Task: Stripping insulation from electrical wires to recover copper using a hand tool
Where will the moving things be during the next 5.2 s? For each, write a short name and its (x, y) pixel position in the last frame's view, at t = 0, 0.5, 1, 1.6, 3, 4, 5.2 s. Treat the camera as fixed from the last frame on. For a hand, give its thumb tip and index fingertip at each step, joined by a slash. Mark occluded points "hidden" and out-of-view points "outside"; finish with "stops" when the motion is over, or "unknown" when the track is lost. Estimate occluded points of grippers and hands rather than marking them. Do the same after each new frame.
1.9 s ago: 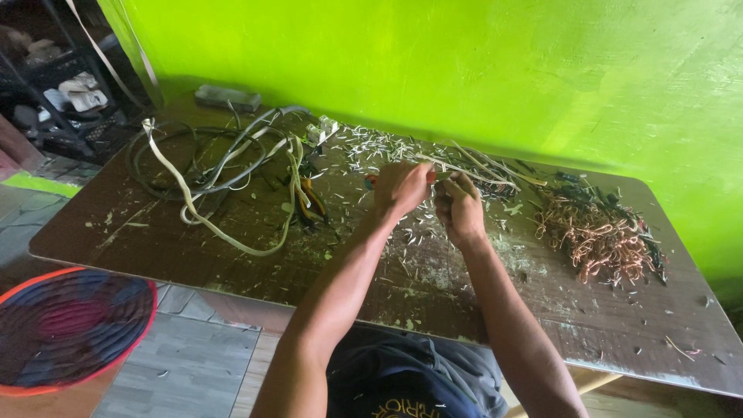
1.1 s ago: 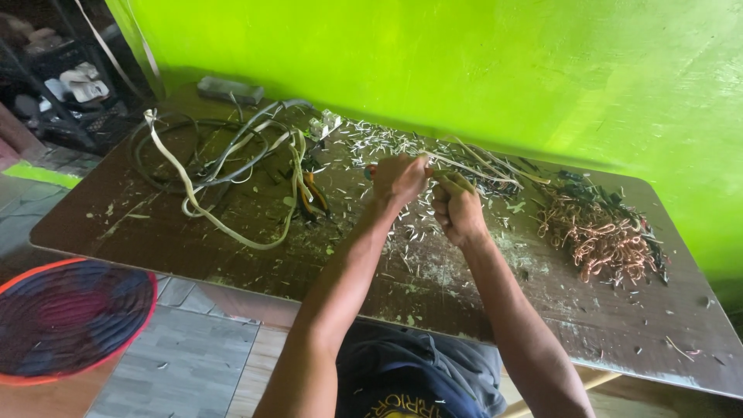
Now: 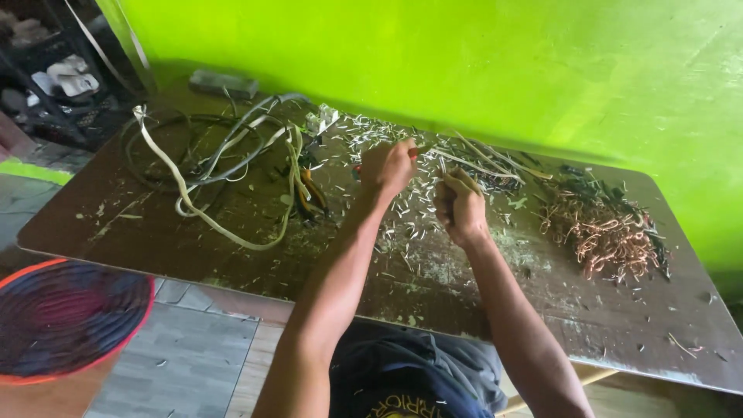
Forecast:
red and blue wire stripper: (387, 164) (403, 172) (401, 171) (397, 168) (394, 164) (397, 170) (382, 160)
left hand: (411, 156)/(416, 163) (429, 164)/(424, 178) (429, 160)/(427, 172) (425, 153)/(419, 177) (428, 161)/(418, 168) (413, 182)/(423, 177) (414, 155)/(407, 162)
right hand: (447, 174)/(443, 175) (447, 177)/(439, 171) (449, 173)/(436, 172) (446, 172)/(434, 179) (441, 175)/(431, 179) (446, 177)/(435, 179) (441, 176)/(429, 184)

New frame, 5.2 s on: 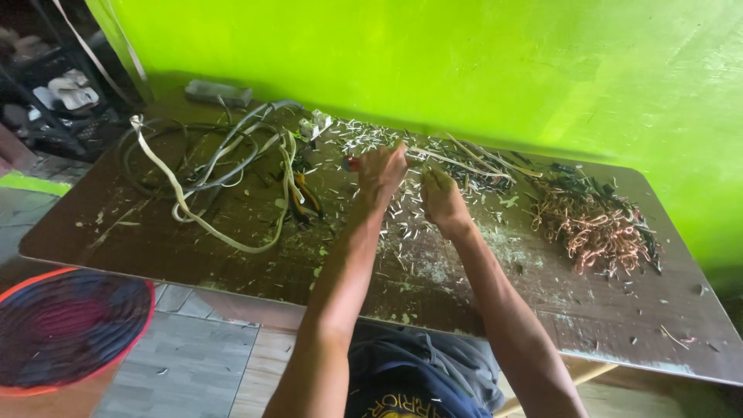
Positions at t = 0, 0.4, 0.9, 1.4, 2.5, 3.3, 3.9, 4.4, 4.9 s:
red and blue wire stripper: (375, 163) (382, 168) (381, 172) (388, 177) (339, 167) (392, 178) (339, 168) (376, 167) (393, 175)
thin copper wire piece: (420, 170) (423, 172) (428, 171) (427, 175) (423, 177) (432, 179) stops
left hand: (406, 157)/(400, 164) (411, 161)/(408, 167) (408, 166)/(408, 179) (411, 171)/(420, 175) (362, 160)/(361, 166) (423, 166)/(415, 182) (360, 162)/(358, 163) (405, 157)/(410, 165) (423, 164)/(428, 181)

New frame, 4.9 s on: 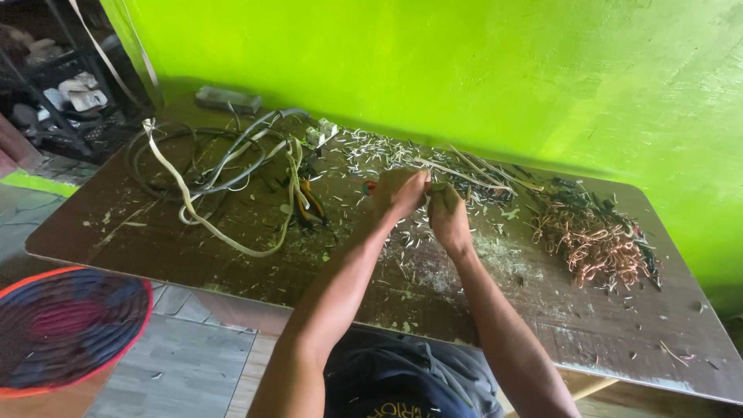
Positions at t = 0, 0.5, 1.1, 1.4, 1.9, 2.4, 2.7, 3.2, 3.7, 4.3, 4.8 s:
red and blue wire stripper: (396, 186) (393, 186) (344, 173) (379, 178) (401, 190) (396, 182) (389, 180) (362, 173) (394, 187) (383, 185) (376, 183)
thin copper wire piece: (433, 187) (429, 187) (432, 184) (430, 194) (431, 194) (424, 192) (422, 194) (430, 196) (435, 193) (425, 195) (421, 197)
left hand: (426, 176)/(430, 193) (424, 184)/(425, 184) (371, 176)/(370, 167) (404, 178)/(407, 178) (417, 203)/(423, 197) (422, 185)/(420, 178) (416, 187)/(410, 186) (386, 173)/(391, 165) (425, 181)/(431, 190) (406, 179)/(403, 192) (396, 172)/(398, 184)
right hand: (437, 194)/(424, 196) (433, 192)/(422, 197) (435, 194)/(422, 195) (438, 198)/(423, 203) (430, 203)/(426, 207) (413, 203)/(418, 211) (421, 205)/(424, 212) (428, 206)/(430, 213) (432, 209)/(435, 212) (428, 209)/(429, 211) (423, 213)/(425, 215)

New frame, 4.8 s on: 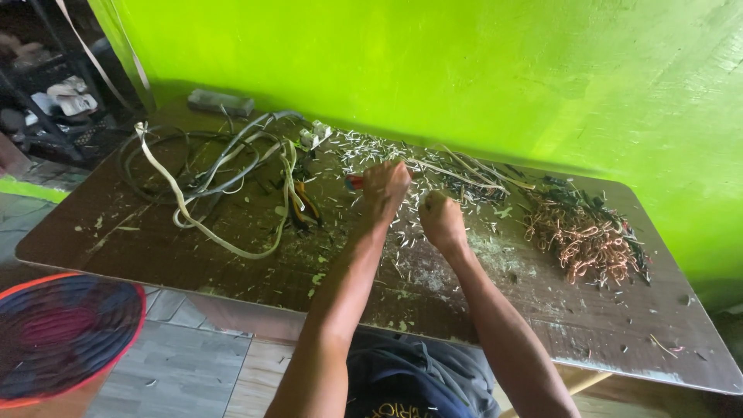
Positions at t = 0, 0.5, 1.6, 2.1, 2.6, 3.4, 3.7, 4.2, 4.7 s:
red and blue wire stripper: (376, 181) (350, 178) (386, 179) (380, 202) stops
thin copper wire piece: (420, 195) (428, 198) (431, 173) (438, 177) (420, 176) (424, 185) (430, 178) (478, 201) (454, 179)
left hand: (396, 171)/(398, 183) (370, 179)/(371, 171) (409, 180)/(409, 189) (427, 165)/(434, 145) (390, 156)/(401, 153) (412, 165)/(421, 164) (412, 165)/(421, 159) (456, 213)/(461, 219) (425, 188)/(439, 187)
right hand: (422, 211)/(424, 213) (425, 212)/(427, 217) (433, 175)/(430, 178) (444, 183)/(439, 190) (431, 193)/(428, 204) (429, 191)/(419, 222) (436, 183)/(438, 211) (513, 170)/(488, 190) (468, 169)/(456, 191)

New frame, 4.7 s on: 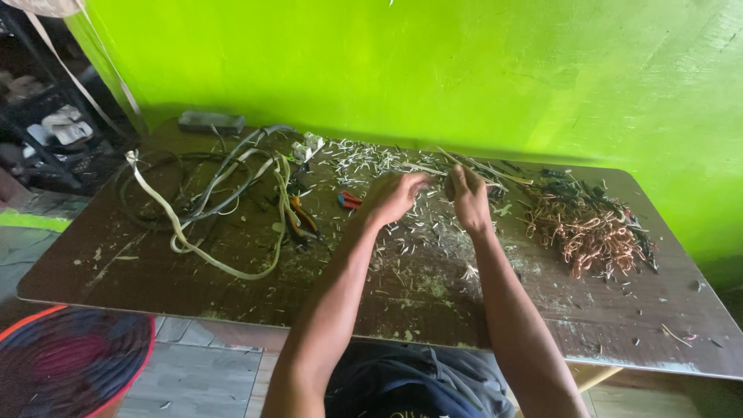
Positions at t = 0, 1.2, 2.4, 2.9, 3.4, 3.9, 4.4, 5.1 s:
thin copper wire piece: (441, 178) (437, 174) (427, 185) (428, 175) (434, 181) stops
left hand: (413, 189)/(428, 186) (410, 176)/(425, 168) (419, 179)/(416, 186) (423, 166)/(404, 191) (432, 177)/(418, 184) (428, 191)/(427, 187) (426, 174)/(418, 182) (424, 187)/(430, 176)
right hand: (455, 167)/(444, 189) (447, 172)/(437, 203) (429, 189)/(429, 198) (424, 181)/(427, 194) (439, 176)/(438, 192) (436, 185)/(433, 199) (437, 176)/(429, 197) (437, 184)/(433, 203)

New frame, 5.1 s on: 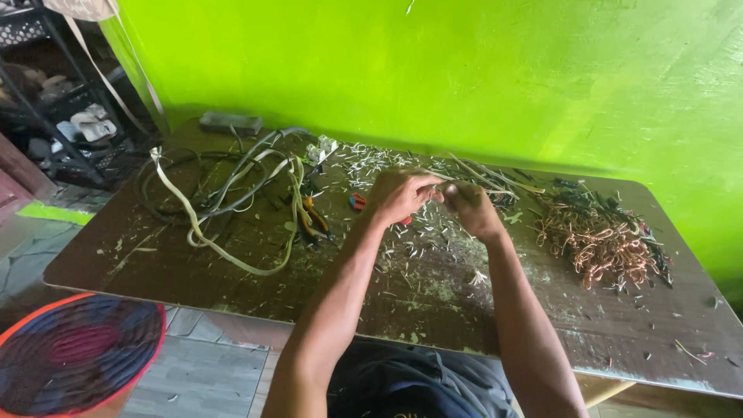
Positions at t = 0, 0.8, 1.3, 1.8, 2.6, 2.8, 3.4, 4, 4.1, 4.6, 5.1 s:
left hand: (434, 192)/(441, 181) (433, 186)/(441, 185) (429, 181)/(439, 179) (431, 184)/(435, 183) (438, 173)/(417, 197) (438, 176)/(415, 195) (442, 195)/(427, 197) (451, 179)/(424, 202) (444, 177)/(421, 199) (445, 186)/(441, 181) (443, 186)/(437, 185)
right hand: (448, 189)/(443, 208) (453, 187)/(449, 208) (452, 184)/(448, 202) (448, 189)/(447, 204) (467, 173)/(444, 205) (453, 178)/(441, 209) (449, 186)/(441, 199) (444, 186)/(440, 190) (465, 176)/(447, 203) (456, 182)/(449, 196) (449, 190)/(442, 197)

